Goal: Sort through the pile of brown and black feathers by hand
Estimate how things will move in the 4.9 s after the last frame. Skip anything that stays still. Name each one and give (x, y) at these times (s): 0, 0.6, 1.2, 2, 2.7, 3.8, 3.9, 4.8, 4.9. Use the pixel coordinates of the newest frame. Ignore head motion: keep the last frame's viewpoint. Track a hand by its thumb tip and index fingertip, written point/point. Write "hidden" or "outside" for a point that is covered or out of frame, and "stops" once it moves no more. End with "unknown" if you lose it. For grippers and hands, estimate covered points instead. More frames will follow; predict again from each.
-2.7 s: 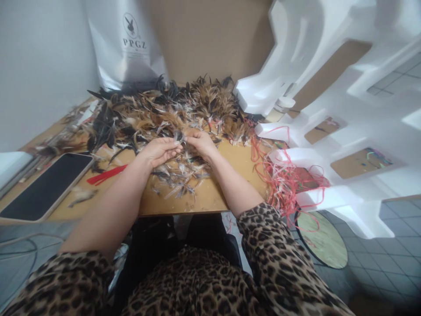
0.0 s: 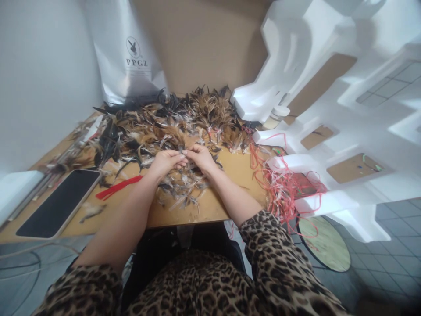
small bunch of brown feathers: (179, 141) (179, 142) (180, 144) (167, 138) (171, 142) (172, 143) stops
left hand: (187, 156)/(186, 158) (188, 159)/(186, 161) (186, 159)/(183, 161) (163, 150)/(164, 149) (174, 156)/(175, 155) (178, 157)/(177, 159) stops
right hand: (183, 151)/(187, 154) (182, 153)/(187, 156) (181, 153)/(186, 157) (186, 160)/(186, 161) (184, 150)/(186, 150) (177, 152)/(183, 157) stops

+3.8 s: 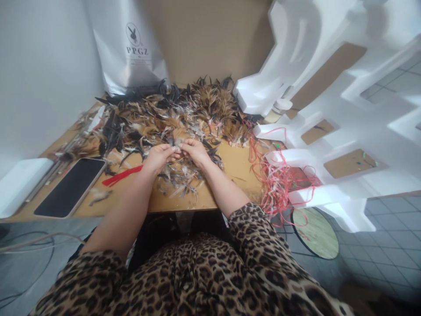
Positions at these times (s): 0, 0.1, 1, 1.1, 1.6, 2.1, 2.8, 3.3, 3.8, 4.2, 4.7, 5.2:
left hand: (178, 149)/(177, 150) (178, 149)/(178, 150) (180, 150)/(179, 151) (180, 150)/(180, 151) (178, 149)/(178, 150) (179, 149)/(179, 151) (180, 150)/(179, 152) (181, 151)/(179, 153) (180, 151)/(180, 151) (179, 151)/(180, 152) (180, 152)/(181, 154) (184, 155)/(184, 159)

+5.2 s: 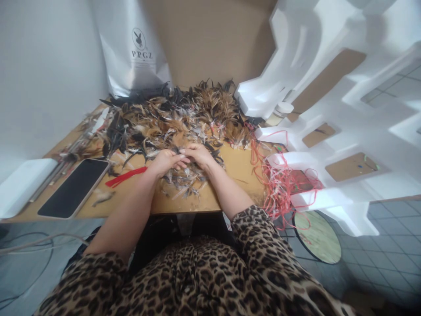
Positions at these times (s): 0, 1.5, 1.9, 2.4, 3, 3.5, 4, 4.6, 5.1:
small bunch of brown feathers: (180, 141) (177, 136) (176, 137) (175, 134) (173, 134) (174, 133) (174, 133) (179, 139) (177, 137)
left hand: (187, 157)/(186, 161) (180, 149)/(181, 150) (179, 149)/(179, 149) (176, 147)/(178, 147) (173, 146)/(175, 145) (175, 147)/(177, 146) (176, 147)/(178, 147) (182, 153)/(184, 153) (178, 151)/(178, 150)
right hand: (181, 151)/(184, 153) (180, 149)/(181, 144) (178, 153)/(178, 148) (188, 143)/(188, 141) (189, 156)/(193, 157) (193, 149)/(194, 152) (191, 146)/(192, 149) (185, 144)/(186, 145) (183, 146)/(183, 145)

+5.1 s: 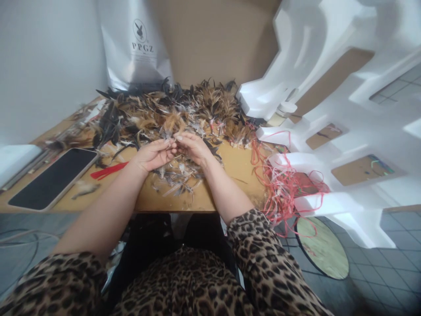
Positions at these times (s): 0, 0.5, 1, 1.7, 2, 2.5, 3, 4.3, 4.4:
small bunch of brown feathers: (172, 127) (174, 130) (175, 131) (175, 126) (179, 130) (178, 130) (179, 133) (171, 127) (172, 128)
left hand: (172, 144)/(173, 142) (175, 144)/(177, 145) (176, 145)/(176, 147) (174, 142)/(174, 143) (177, 148)/(176, 149) (177, 145)/(176, 147) (180, 150)/(178, 153) (173, 142)/(174, 142) (174, 143)/(175, 143)
right hand: (177, 137)/(178, 137) (178, 135)/(183, 141) (182, 132)/(185, 137) (183, 147)/(183, 151) (180, 149)/(182, 153) (180, 148)/(181, 152) (182, 146)/(182, 149) (181, 137)/(182, 138) (178, 139)/(177, 140)

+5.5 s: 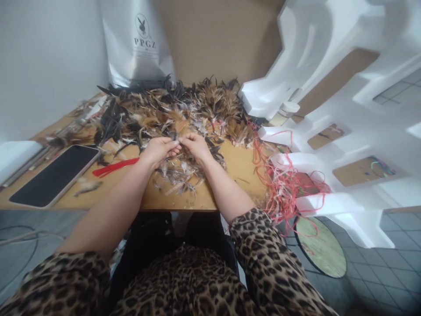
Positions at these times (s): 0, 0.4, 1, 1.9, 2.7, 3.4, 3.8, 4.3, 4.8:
small bunch of brown feathers: (180, 128) (175, 125) (174, 124) (171, 123) (173, 125) (180, 129) (171, 123) stops
left hand: (180, 143)/(179, 145) (175, 137)/(175, 140) (175, 137)/(175, 140) (173, 136)/(174, 138) (174, 138)/(175, 139) (181, 143)/(180, 146) (172, 137)/(172, 141) (171, 136)/(171, 139) (172, 139)/(173, 138)
right hand: (178, 138)/(182, 141) (196, 141)/(196, 144) (192, 144)/(193, 147) (194, 133)/(194, 134) (183, 135)/(187, 139) (180, 137)/(184, 139) (186, 137)/(187, 139) (186, 146)/(185, 148) (188, 137)/(184, 136)

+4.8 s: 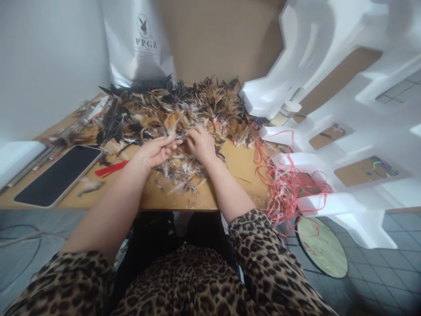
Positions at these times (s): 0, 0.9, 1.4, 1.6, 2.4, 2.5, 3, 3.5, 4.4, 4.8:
small bunch of brown feathers: (173, 125) (174, 126) (174, 121) (176, 123) (180, 129) (181, 129) (170, 122) (171, 122) (166, 119) (161, 115)
left hand: (174, 139)/(175, 138) (175, 141)/(177, 139) (176, 136)/(177, 139) (179, 138)/(178, 141) (180, 142)/(179, 145) (181, 143)/(180, 147) (172, 137)/(172, 140) (173, 137)/(172, 140) (172, 134)/(171, 137) (168, 131)/(168, 133)
right hand: (189, 137)/(186, 136) (187, 137)/(184, 138) (181, 134)/(183, 141) (181, 135)/(184, 140) (179, 138)/(183, 140) (180, 138)/(183, 141) (182, 150)/(181, 151) (183, 148)/(182, 151) (181, 142)/(182, 144) (178, 137)/(179, 143)

